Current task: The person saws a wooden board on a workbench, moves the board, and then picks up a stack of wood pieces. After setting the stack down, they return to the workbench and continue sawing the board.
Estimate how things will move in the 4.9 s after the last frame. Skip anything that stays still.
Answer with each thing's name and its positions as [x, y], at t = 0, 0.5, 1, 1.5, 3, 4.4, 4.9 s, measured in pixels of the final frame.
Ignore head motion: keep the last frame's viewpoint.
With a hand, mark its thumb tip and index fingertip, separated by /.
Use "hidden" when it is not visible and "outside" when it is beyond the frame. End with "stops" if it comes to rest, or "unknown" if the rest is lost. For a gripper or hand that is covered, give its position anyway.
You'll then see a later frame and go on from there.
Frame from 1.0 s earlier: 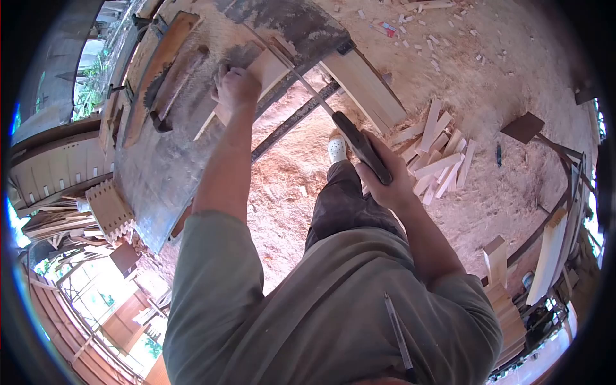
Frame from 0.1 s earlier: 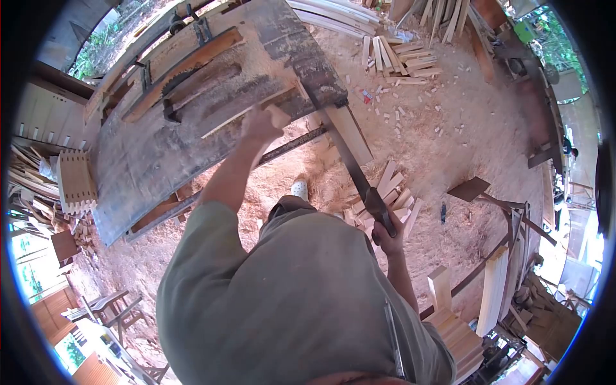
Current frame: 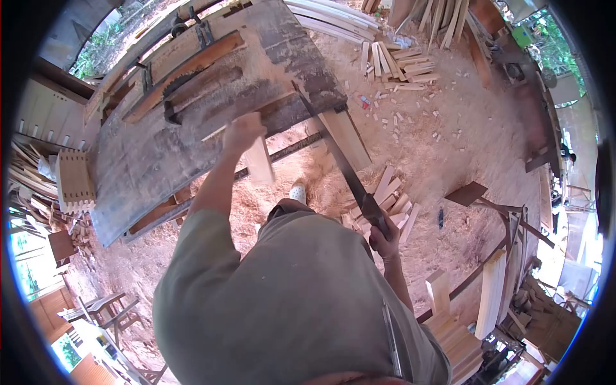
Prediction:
hand saw with dark handle: [346, 168] [388, 154] [354, 151] [331, 147] [331, 144] [341, 165] [343, 164]
short pale wooden board: [257, 157] [263, 128] [274, 114] [272, 114] stops
left hand: [262, 134]/[249, 122] [244, 135]/[239, 146] [289, 120]/[283, 121] [290, 85]/[271, 90] [287, 85]/[273, 85] [273, 84]/[268, 87] [272, 83]/[267, 82]
right hand: [372, 228]/[377, 210] [390, 222]/[393, 219] [369, 215]/[377, 196] [348, 198]/[357, 173] [344, 181]/[351, 161] [357, 204]/[364, 183] [355, 207]/[364, 185]

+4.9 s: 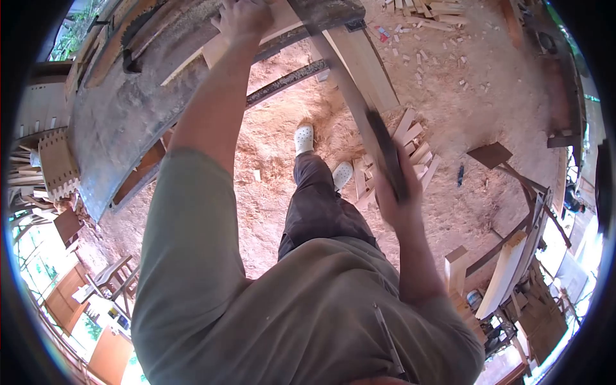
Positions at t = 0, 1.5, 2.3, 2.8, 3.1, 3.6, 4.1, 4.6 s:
hand saw with dark handle: [360, 104] [320, 33] [363, 125] [357, 109] [314, 22] [318, 37] [324, 33] [307, 11]
left hand: outside outside [255, 2]/[254, 3] [255, 3]/outside [260, 4]/[259, 1] [249, 5]/[246, 11] [245, 4]/[240, 15] [248, 4]/[245, 14]
right hand: [375, 173]/[392, 140] [337, 94]/[350, 58] [389, 203]/[403, 170] [382, 199]/[398, 167] [338, 89]/[347, 58] [338, 97]/[348, 65] [340, 93]/[350, 63] [324, 65]/[332, 37]

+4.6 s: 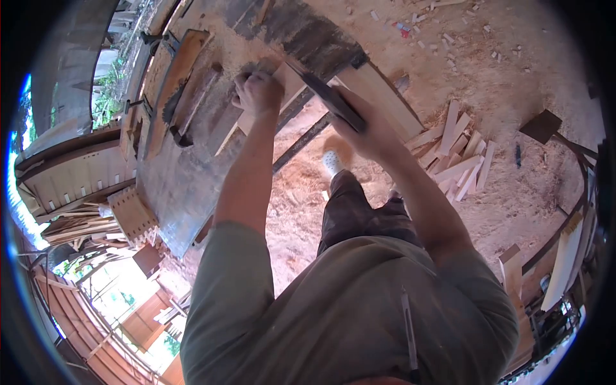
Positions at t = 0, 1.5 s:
short pale wooden board: [269, 95] [181, 179]
left hand: [257, 72]/[260, 77] [196, 186]/[191, 190]
right hand: [336, 123]/[336, 91] [349, 126]/[341, 131]

